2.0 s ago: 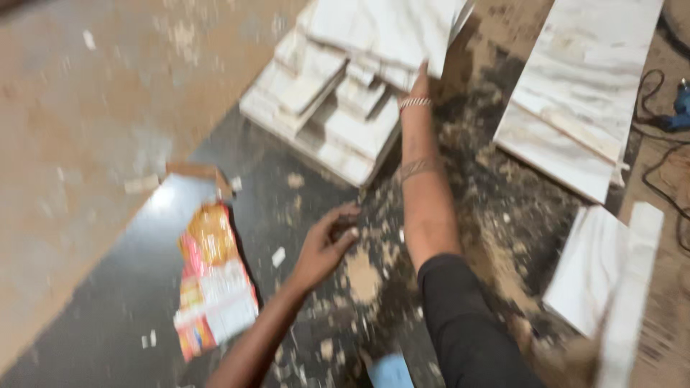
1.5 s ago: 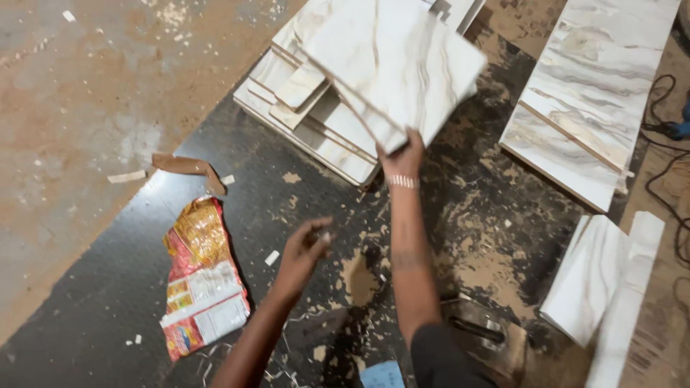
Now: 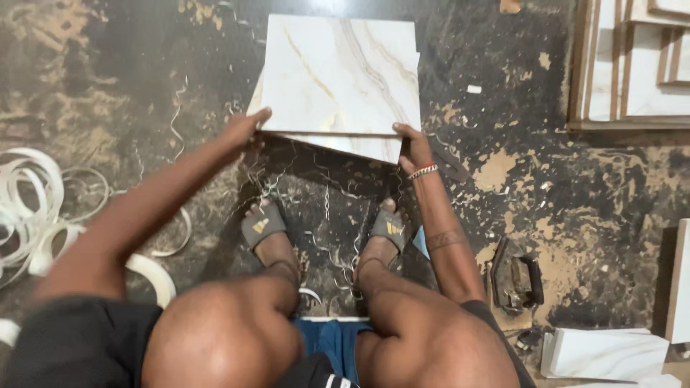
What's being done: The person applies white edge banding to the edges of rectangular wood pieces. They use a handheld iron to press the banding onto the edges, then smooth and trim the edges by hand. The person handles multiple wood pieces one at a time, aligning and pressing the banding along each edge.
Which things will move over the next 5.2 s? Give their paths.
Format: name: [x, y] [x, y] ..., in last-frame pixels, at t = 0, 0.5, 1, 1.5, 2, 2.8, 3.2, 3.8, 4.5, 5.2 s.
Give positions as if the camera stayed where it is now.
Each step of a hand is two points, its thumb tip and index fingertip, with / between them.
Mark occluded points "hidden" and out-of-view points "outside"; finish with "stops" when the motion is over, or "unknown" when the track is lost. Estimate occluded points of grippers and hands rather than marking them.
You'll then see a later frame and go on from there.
white marble-patterned board with a gold vein: [341, 74] [343, 90] [340, 82] [340, 72] [340, 119] [357, 141] [335, 150] [340, 151] [352, 144] [363, 149]
white marble-patterned board with grey streaks: [336, 138] [335, 144] [336, 121] [336, 96] [337, 71] stops
long loosely coiled white edge banding strip: [24, 205] [24, 205] [24, 205] [24, 205] [24, 205] [24, 205] [24, 205] [24, 205] [24, 205] [144, 179]
left hand: [280, 101]/[266, 118] [296, 140]/[291, 90] [282, 126]/[278, 109] [296, 125]/[279, 106] [269, 109]/[272, 129] [239, 138]/[236, 138] unknown
right hand: [388, 108]/[383, 104] [361, 159]/[387, 107] [378, 133]/[391, 101] [365, 128]/[398, 99] [386, 141]/[391, 151] [416, 152]/[437, 142] [371, 156]/[390, 145] [367, 148]/[379, 141] [383, 143]/[394, 132] [357, 148]/[373, 130]

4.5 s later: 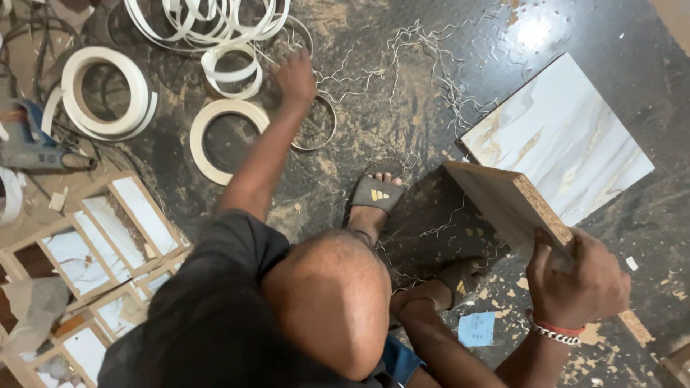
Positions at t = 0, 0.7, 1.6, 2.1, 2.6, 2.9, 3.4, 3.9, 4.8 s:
white marble-patterned board with a gold vein: [517, 216] [539, 237] [533, 225] [537, 226] [549, 241] [542, 238] [541, 237] [552, 243] [554, 242]
long loosely coiled white edge banding strip: [210, 19] [352, 86] [487, 68] [469, 120] [444, 107] [478, 169] [452, 160] [451, 172] [455, 170]
left hand: [308, 51]/[305, 24] [552, 211]/[599, 208] [416, 26]/[412, 3] [514, 119]/[492, 115] [543, 239]/[593, 207] [509, 208]/[525, 176] [493, 189]/[499, 159] [505, 181]/[519, 171] [496, 172]/[501, 167]
right hand: [548, 242]/[567, 245] [535, 231]/[565, 233] [686, 299]/[657, 272] [676, 293]/[687, 275] [679, 308]/[668, 280] [664, 305]/[659, 289] [629, 322]/[636, 326] [629, 328]/[627, 328] [605, 307]/[627, 296]

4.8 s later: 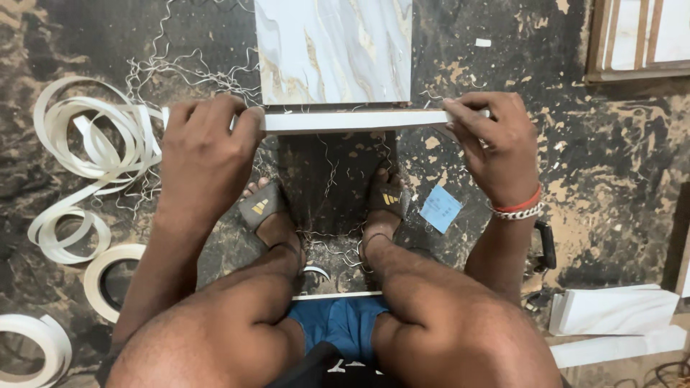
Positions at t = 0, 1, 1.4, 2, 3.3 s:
left hand: [254, 126]/[253, 118] [265, 122]/[265, 116] [261, 118]/[269, 113] [260, 135]/[250, 119] [254, 125]/[261, 121]
right hand: [447, 120]/[445, 99] [469, 120]/[463, 100] [443, 130]/[448, 102] [445, 123]/[447, 107] [457, 124]/[455, 110]

